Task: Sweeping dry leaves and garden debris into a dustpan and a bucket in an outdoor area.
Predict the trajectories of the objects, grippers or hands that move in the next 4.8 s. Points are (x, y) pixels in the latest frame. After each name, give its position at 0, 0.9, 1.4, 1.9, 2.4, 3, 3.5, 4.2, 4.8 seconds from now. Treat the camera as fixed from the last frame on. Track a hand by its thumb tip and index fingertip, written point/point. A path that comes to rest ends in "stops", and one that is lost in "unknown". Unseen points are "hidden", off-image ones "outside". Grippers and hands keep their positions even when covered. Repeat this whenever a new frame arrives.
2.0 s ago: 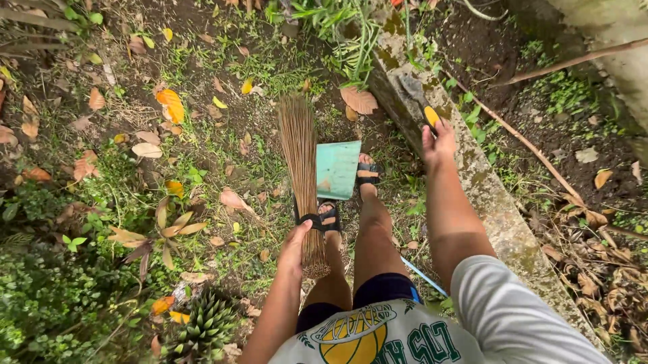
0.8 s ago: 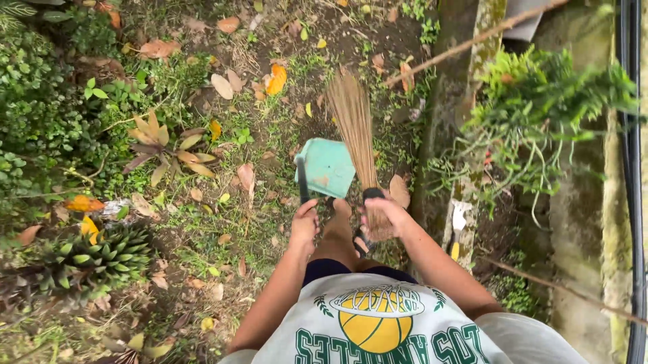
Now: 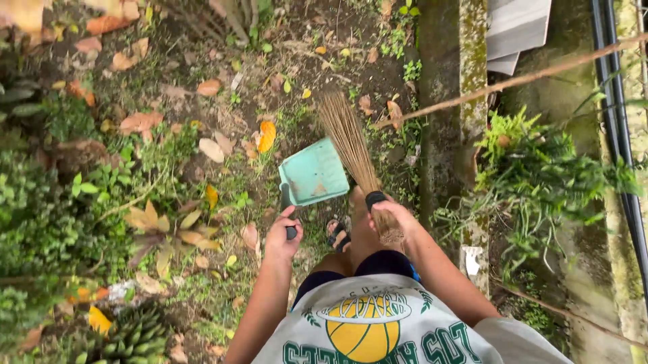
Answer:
stick broom with black band: (356, 162) outside outside outside outside outside outside outside outside
teal dustpan with black handle: (314, 173) outside outside outside outside outside outside outside outside
left hand: (293, 219)/(292, 207) (332, 28)/(333, 24) outside outside outside outside outside outside outside
right hand: (376, 204)/(373, 196) (404, 34)/(399, 34) (404, 6)/(404, 11) outside outside outside outside outside outside

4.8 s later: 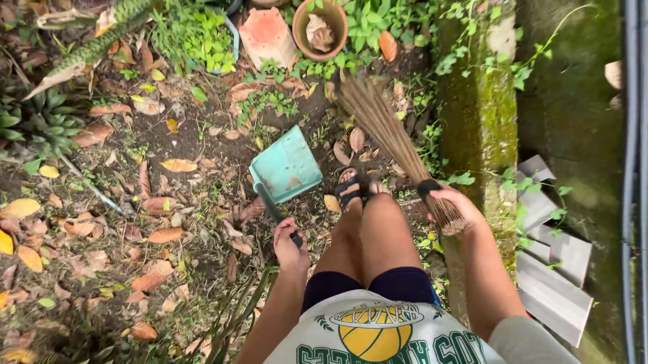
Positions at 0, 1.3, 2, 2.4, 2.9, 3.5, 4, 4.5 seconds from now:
stick broom with black band: (397, 147) (424, 90) (424, 99) (362, 127) (403, 101) (321, 132) (243, 173) (236, 143)
teal dustpan with black handle: (287, 167) (301, 149) (299, 170) (298, 163) (294, 166) (255, 187) (232, 211) (213, 207)
left hand: (293, 227)/(289, 221) (311, 206)/(308, 201) (306, 216)/(303, 212) (308, 212)/(303, 209) (304, 211)/(301, 209) (286, 233)/(281, 229) (252, 246)/(249, 243) (236, 252)/(234, 248)
right hand: (432, 192)/(421, 185) (428, 128)/(429, 122) (439, 144)/(437, 134) (416, 153)/(409, 163) (418, 139)/(414, 135) (377, 165)/(366, 151) (308, 169)/(304, 168) (265, 156)/(276, 157)

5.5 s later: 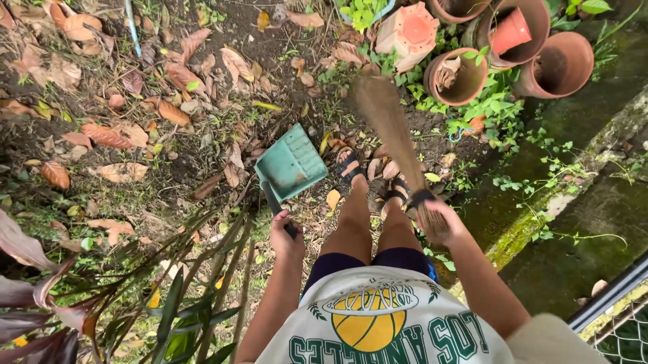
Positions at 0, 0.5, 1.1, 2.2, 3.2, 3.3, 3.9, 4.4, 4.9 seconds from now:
stick broom with black band: (399, 152) (349, 145) (337, 102) (307, 53) (277, 85) (283, 71) (252, 26) (155, 117) outside
teal dustpan with black handle: (291, 164) (276, 168) (275, 150) (276, 146) (266, 149) (264, 151) (205, 146) (46, 141) outside
left hand: (283, 216)/(284, 214) (277, 220)/(276, 213) (284, 202)/(282, 197) (294, 196)/(289, 191) (291, 196)/(288, 192) (290, 196)/(286, 192) (238, 194)/(238, 191) (108, 159)/(106, 157) (20, 180)/(10, 179)
right hand: (427, 203)/(418, 193) (394, 195)/(383, 183) (406, 131)/(398, 135) (358, 82)/(348, 92) (348, 113)/(335, 106) (354, 86)/(348, 96) (340, 63)/(331, 59) (234, 110)/(224, 96) outside

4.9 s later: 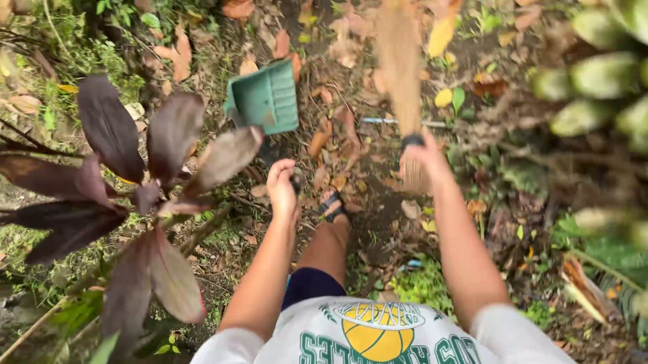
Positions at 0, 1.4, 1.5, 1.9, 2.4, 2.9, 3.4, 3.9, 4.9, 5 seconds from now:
stick broom with black band: (405, 91) outside outside outside outside outside outside outside outside outside
teal dustpan with black handle: (263, 99) outside outside outside outside outside outside outside outside outside
left hand: (291, 169)/(292, 163) outside outside outside outside outside outside outside outside outside
right hand: (407, 149)/(411, 131) outside outside outside outside outside outside outside outside outside

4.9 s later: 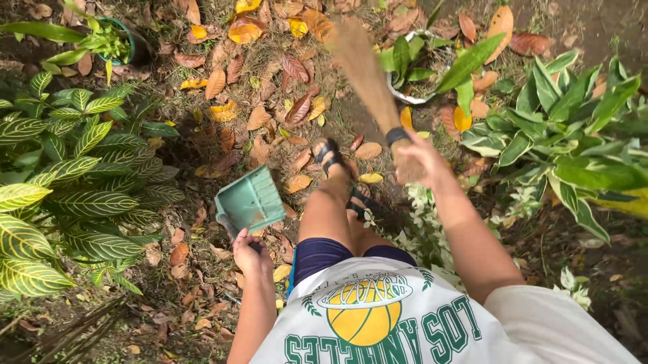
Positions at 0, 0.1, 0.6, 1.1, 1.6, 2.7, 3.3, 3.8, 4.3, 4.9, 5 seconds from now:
stick broom with black band: (377, 96) (389, 50) (292, 64) outside (248, 33) (242, 21) outside outside outside outside outside
teal dustpan with black handle: (250, 202) (252, 190) (238, 129) (226, 131) (233, 119) (237, 119) (247, 78) (259, 55) (261, 46) (248, 84) (246, 89)
left hand: (246, 236)/(243, 231) (247, 226)/(243, 218) (234, 173)/(230, 167) (234, 166)/(229, 161) (253, 151)/(247, 149) (263, 144)/(256, 144) (260, 120)/(254, 117) (258, 98)/(253, 96) (259, 89)/(253, 87) (254, 119)/(249, 117) (248, 130)/(249, 128)
right hand: (402, 150)/(405, 128) (402, 100)/(412, 86) (326, 107)/(323, 94) outside (302, 52)/(293, 46) outside outside outside outside outside outside

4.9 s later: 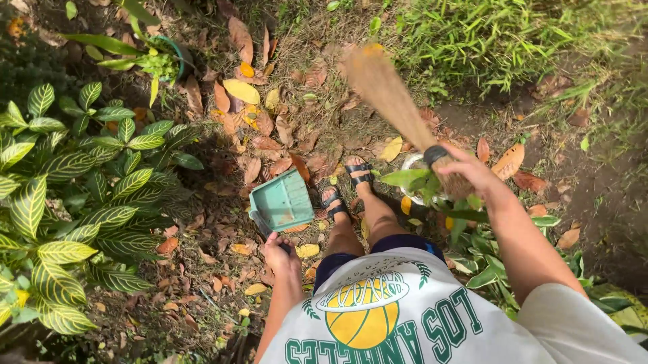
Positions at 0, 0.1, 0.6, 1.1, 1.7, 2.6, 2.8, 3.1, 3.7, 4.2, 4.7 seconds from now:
stick broom with black band: (405, 116) (404, 88) (304, 191) (291, 203) (363, 215) (397, 212) (353, 213) (288, 262) (309, 236) (367, 246) (331, 252)
teal dustpan with black handle: (281, 202) (279, 205) (263, 244) (256, 273) (260, 266) (272, 265) (269, 266) (263, 279) (265, 274) (269, 272) (276, 270)
left hand: (278, 237)/(275, 232) (271, 245)/(272, 241) (275, 279)/(270, 275) (263, 310)/(259, 306) (258, 311)/(254, 304) (266, 305)/(263, 299) (264, 309)/(262, 303) (262, 312)/(259, 306) (262, 313)/(258, 307) (261, 315)/(258, 309) (265, 305)/(263, 298)
right hand: (441, 169)/(438, 141) (420, 140)/(422, 116) (367, 210)/(353, 192) (311, 243)/(311, 226) (386, 266)/(386, 238) (397, 254)/(403, 233) (354, 251)/(357, 232) (337, 295)/(329, 275) (330, 273)/(332, 251) (366, 278)/(370, 264) (374, 307)/(369, 280)

